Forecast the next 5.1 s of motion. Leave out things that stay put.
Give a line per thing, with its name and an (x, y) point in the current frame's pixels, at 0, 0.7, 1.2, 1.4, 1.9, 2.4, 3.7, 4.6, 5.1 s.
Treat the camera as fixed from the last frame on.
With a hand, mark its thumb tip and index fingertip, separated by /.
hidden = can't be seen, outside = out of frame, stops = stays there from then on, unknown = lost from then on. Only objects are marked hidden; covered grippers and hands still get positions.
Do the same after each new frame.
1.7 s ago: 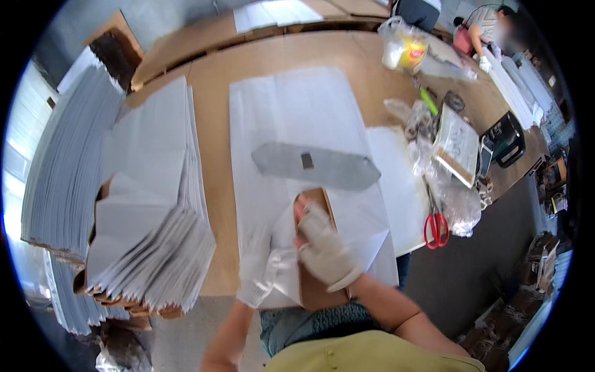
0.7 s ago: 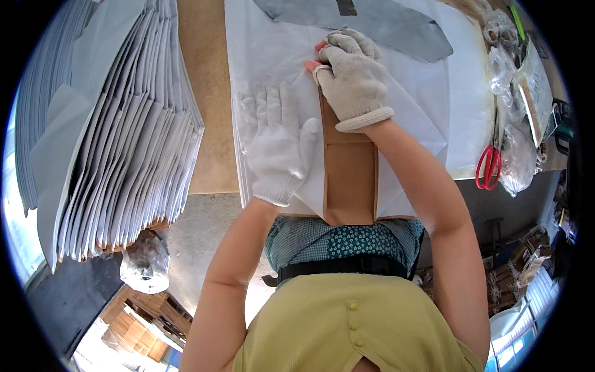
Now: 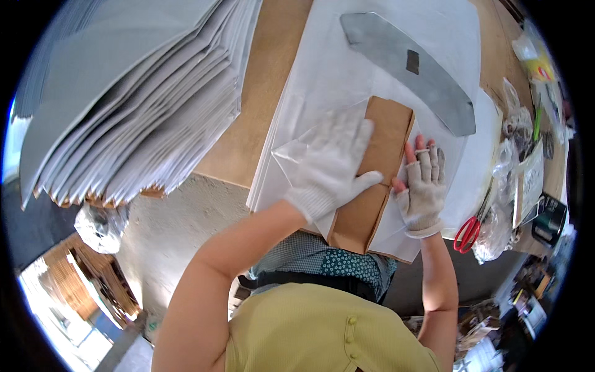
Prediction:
flat metal template plate with dark tape patch: (415, 65) (415, 65) (415, 65) (415, 65) (415, 65) (415, 65) (415, 65) (450, 91) (368, 178)
white paper bag with brown lining: (386, 102) (382, 100) (381, 97) (379, 97) (374, 100) (360, 106) (385, 107) (408, 97) (379, 120)
left hand: (376, 169)/(365, 116) (399, 149)/(396, 118) (397, 151)/(395, 114) (392, 156)/(392, 121) (297, 148)/(295, 136) (297, 151)/(297, 145) (333, 180)/(330, 129) (299, 175)/(294, 138) (285, 177)/(286, 163)
right hand: (410, 165)/(413, 138) (325, 142)/(314, 135) (300, 139)/(302, 136) (307, 128)/(302, 124) (332, 133)/(331, 119) (322, 155)/(328, 145) (395, 182)/(414, 144) (484, 158)/(483, 145) (435, 190)/(444, 178)

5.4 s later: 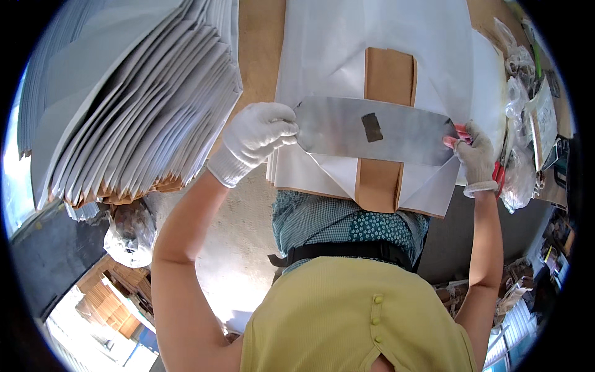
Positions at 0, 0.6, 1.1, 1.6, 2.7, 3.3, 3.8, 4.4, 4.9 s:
flat metal template plate with dark tape patch: (377, 130) (366, 126) (370, 128) (380, 108) (302, 118) (341, 121) (370, 124) (412, 157) (411, 150)
white paper bag with brown lining: (377, 70) (389, 74) (379, 78) (373, 65) (378, 66) (384, 50) (374, 22) (106, 3) (140, 23)
left hand: (295, 140)/(296, 129) (331, 164)/(333, 152) (339, 158)/(341, 144) (353, 113)/(350, 87) (369, 150)/(379, 142) (343, 114)/(352, 95) (281, 145)/(282, 126) unknown
right hand: (448, 137)/(454, 129) (441, 124)/(438, 102) (432, 164)/(434, 140) (430, 145)/(433, 86) (414, 139)/(404, 113) (405, 129)/(402, 101) (433, 157)/(447, 126) (410, 149)/(419, 111) (403, 170)/(393, 149)

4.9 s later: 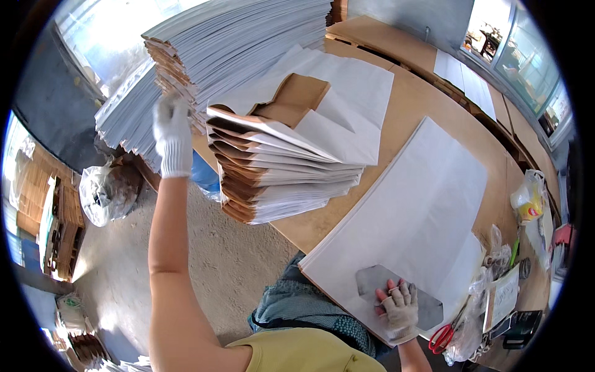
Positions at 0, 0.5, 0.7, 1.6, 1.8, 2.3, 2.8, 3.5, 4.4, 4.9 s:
flat metal template plate with dark tape patch: (395, 294) (441, 225) stops
white paper bag with brown lining: (409, 219) (409, 219) (413, 237) (415, 226) (415, 224) (417, 224) (427, 233) (453, 254) (435, 260) (420, 252)
left hand: (184, 99)/(180, 96) (327, 230)/(334, 213) (330, 256)/(339, 238) (352, 226)/(341, 231) (362, 222)/(365, 217) (373, 249)/(381, 234) (371, 256)/(383, 233) (396, 283)/(414, 275) (389, 292)/(387, 284) (415, 260)/(404, 250)
right hand: (379, 310)/(381, 292) (404, 294)/(413, 273) (390, 352)/(403, 326) (448, 284)/(443, 288) (444, 283)/(438, 293) (413, 259)/(424, 245) (432, 278)/(444, 265) (440, 281)/(444, 276) (406, 310)/(419, 297) (374, 314)/(390, 295)

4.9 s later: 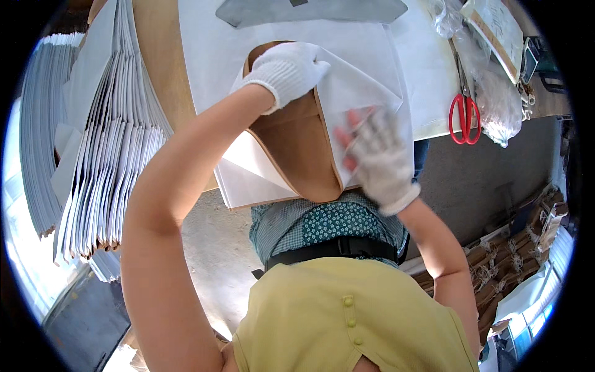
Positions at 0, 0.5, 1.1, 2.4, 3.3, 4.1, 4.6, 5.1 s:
flat metal template plate with dark tape patch: (309, 7) (309, 7) (309, 7) (309, 7) (354, 70) (297, 122) (296, 124) (296, 97)
white paper bag with brown lining: (297, 60) (288, 53) (292, 53) (287, 48) (288, 38) (294, 68) (290, 73) (292, 66)
left hand: (323, 64)/(304, 65) (216, 115)/(225, 90) (187, 108)/(222, 88) (288, 107)/(262, 69) (256, 153)/(240, 124) (261, 177)/(247, 157) (269, 164)/(264, 160) (266, 114)/(243, 77)
right hand: (349, 159)/(339, 128) (328, 112)/(329, 66) (248, 136)/(255, 115) (323, 112)/(323, 67) (458, 81)/(454, 65) (383, 85)/(380, 71) (385, 139)/(374, 112) (368, 111)/(352, 57)

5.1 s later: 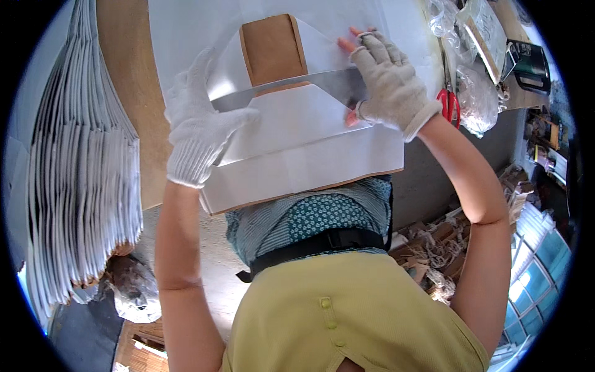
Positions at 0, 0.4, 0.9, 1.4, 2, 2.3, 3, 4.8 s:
flat metal template plate with dark tape patch: (279, 86) (356, 100) (356, 100) (344, 69) (328, 34) outside outside outside
white paper bag with brown lining: (274, 51) (273, 49) (270, 50) (266, 7) (243, 54) (27, 126) (37, 80) (37, 80)
white paper bag with brown lining: hidden hidden hidden hidden hidden (261, 53) (261, 53) (246, 31)
left hand: (247, 104)/(222, 61) (247, 110)/(258, 95) (258, 124)/(250, 100) (212, 122)/(204, 102) (87, 118)/(92, 114) unknown
right hand: (354, 102)/(346, 46) (356, 114)/(346, 73) (301, 109)/(284, 82) (337, 89)/(329, 66) (409, 55)/(408, 43) (423, 12)/outside (420, 167)/(418, 151) (337, 43)/(350, 25)

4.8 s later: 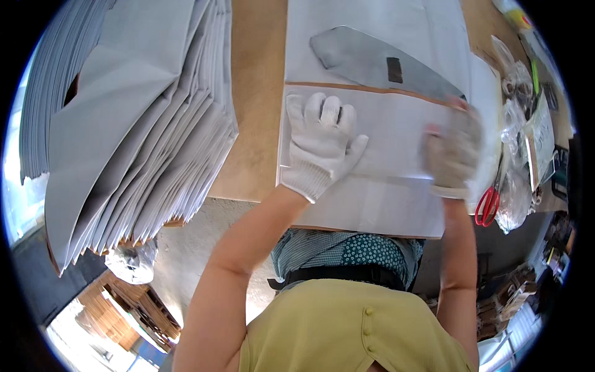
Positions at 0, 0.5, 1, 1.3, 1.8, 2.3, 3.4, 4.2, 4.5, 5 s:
flat metal template plate with dark tape patch: (394, 69) (394, 69) (394, 69) (394, 69) (394, 69) (394, 69) (394, 69) (394, 69) (395, 50) (391, 167)
white paper bag with brown lining: (372, 88) (401, 68) (418, 88) (440, 139) (408, 104) (406, 114) (382, 110) (386, 101) (386, 89) (375, 97)
left hand: (351, 136)/(345, 114) (352, 153)/(349, 120) (382, 120)/(390, 76) (384, 218)/(394, 217) (410, 174)/(406, 159) (416, 153)/(408, 143) (323, 138)/(319, 107) (385, 130)/(374, 82) (345, 164)/(331, 121) (310, 182)/(310, 151)
right hand: (430, 124)/(443, 111) (435, 136)/(446, 113) (460, 140)/(471, 132) (458, 181)/(463, 174) (457, 172)/(458, 167) (431, 192)/(440, 169) (397, 141)/(407, 102) (375, 187)/(369, 175) (453, 90)/(468, 77) (474, 175)/(474, 157)

